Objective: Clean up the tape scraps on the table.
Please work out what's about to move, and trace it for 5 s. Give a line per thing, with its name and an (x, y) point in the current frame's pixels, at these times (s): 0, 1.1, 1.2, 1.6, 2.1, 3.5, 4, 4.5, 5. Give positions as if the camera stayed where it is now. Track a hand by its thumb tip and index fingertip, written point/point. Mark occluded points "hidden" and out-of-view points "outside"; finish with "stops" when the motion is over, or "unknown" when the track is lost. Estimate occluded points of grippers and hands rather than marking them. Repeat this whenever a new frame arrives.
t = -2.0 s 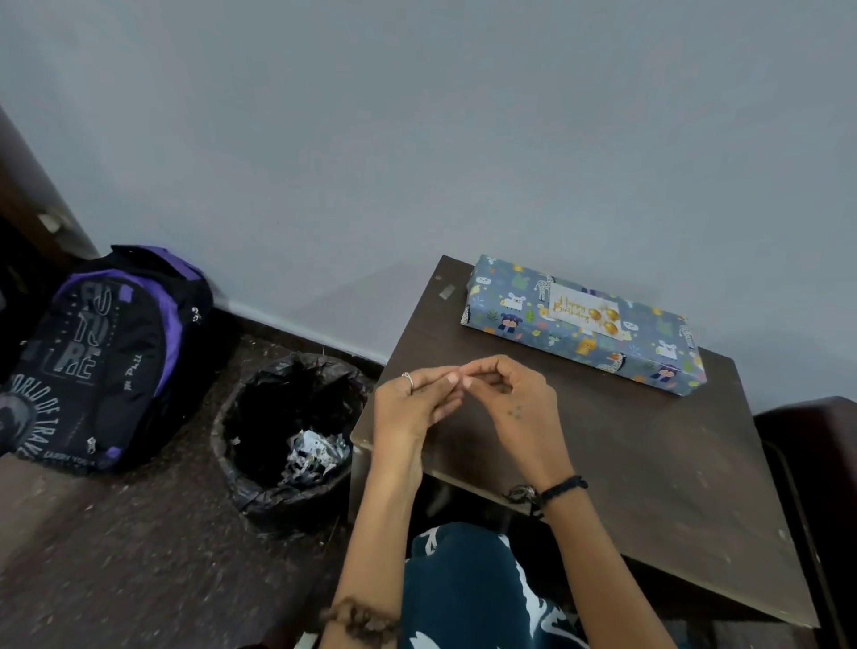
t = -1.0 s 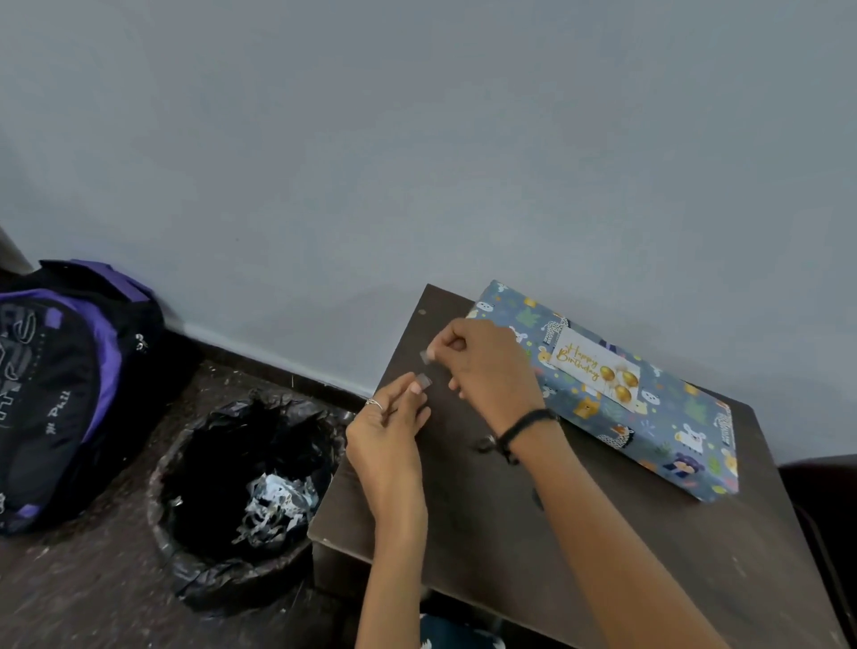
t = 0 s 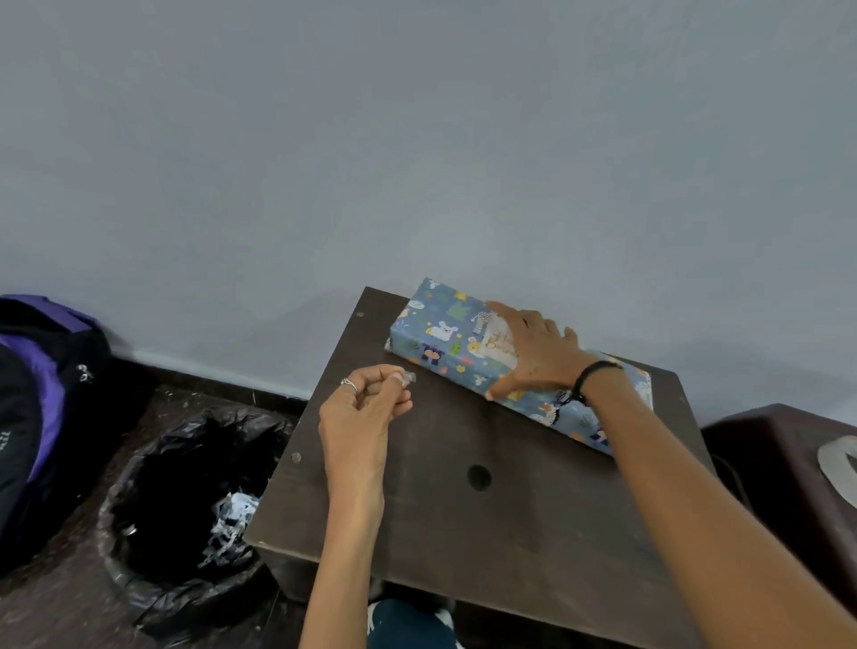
gift-wrapped birthday box: (520, 361) (490, 460) stops
clear tape scrap wad: (407, 377) (451, 346) (452, 346) (455, 347) (456, 346) (506, 353) (567, 343) (549, 353) (549, 349)
clear tape scrap: hidden (459, 333) (459, 333) (459, 333) (461, 333) (507, 343) hidden hidden hidden
left hand: (396, 374)/(404, 369) (431, 343)/(445, 339) (433, 343)/(450, 340) (438, 345)/(455, 344) (441, 343)/(455, 342) (494, 346)/(508, 345) (565, 325)/(567, 336) (535, 350)/(547, 362) (537, 343)/(548, 355)
right hand: (482, 395)/(489, 299) (463, 345)/(468, 319) (458, 342)/(466, 318) (469, 335)/(461, 323) (473, 336)/(467, 327) (533, 334)/(506, 357) (558, 361)/(557, 346) (565, 360)/(555, 344) (566, 355)/(558, 348)

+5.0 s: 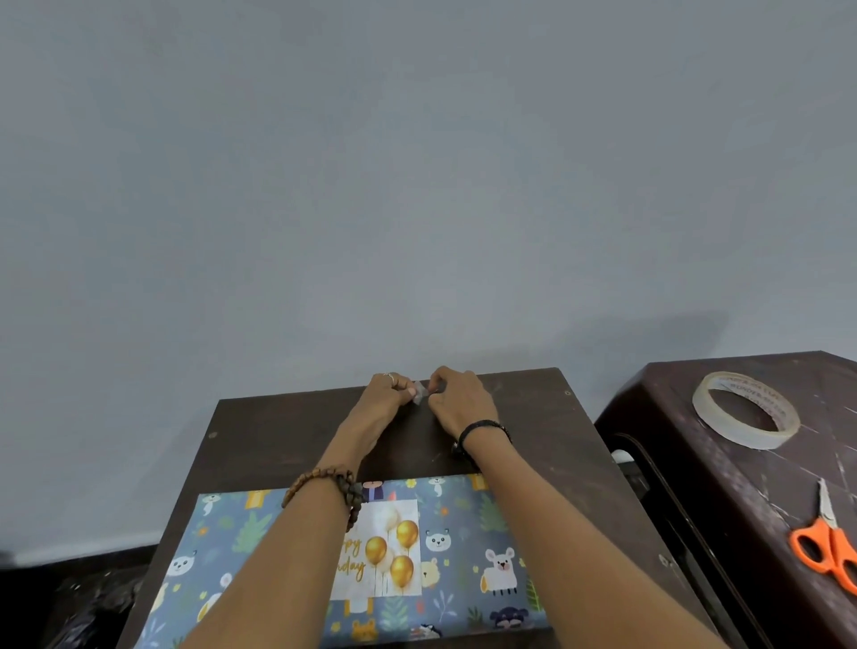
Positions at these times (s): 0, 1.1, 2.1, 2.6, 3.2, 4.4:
clear tape scrap wad: (419, 393) hidden outside hidden hidden outside
left hand: (409, 391)/(418, 402) (397, 391)/(405, 389) outside unknown

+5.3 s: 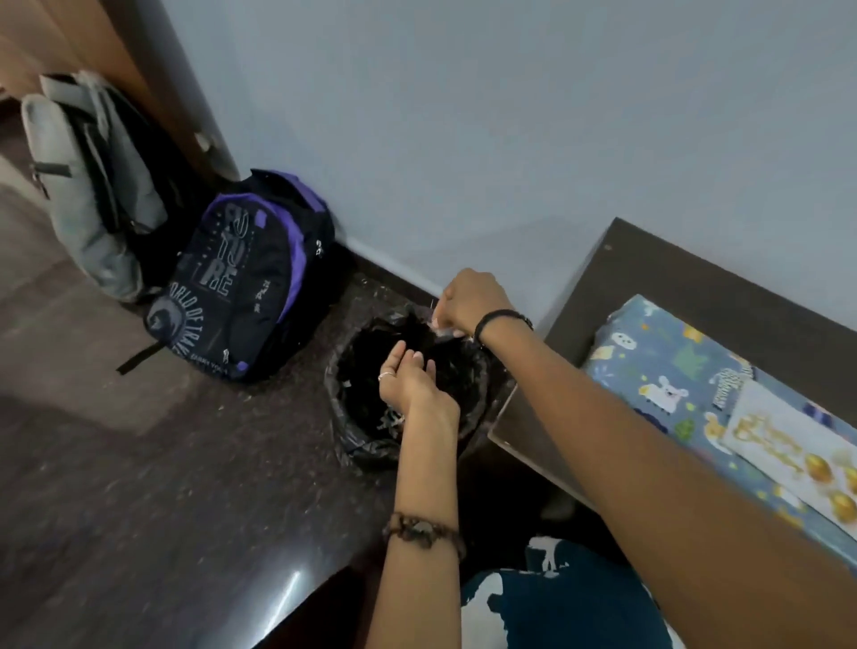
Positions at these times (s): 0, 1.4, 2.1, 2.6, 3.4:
gift-wrapped birthday box: (763, 435) (763, 435) (760, 452) (844, 398) (847, 435)
clear tape scrap wad: (439, 321) (513, 336) hidden hidden hidden
left hand: (415, 364)/(408, 346) (499, 324)/(513, 299) (671, 420)/(615, 339) (706, 397)/(677, 326) (753, 431)/outside
right hand: (437, 320)/(439, 317) (518, 307)/(498, 310) outside outside outside

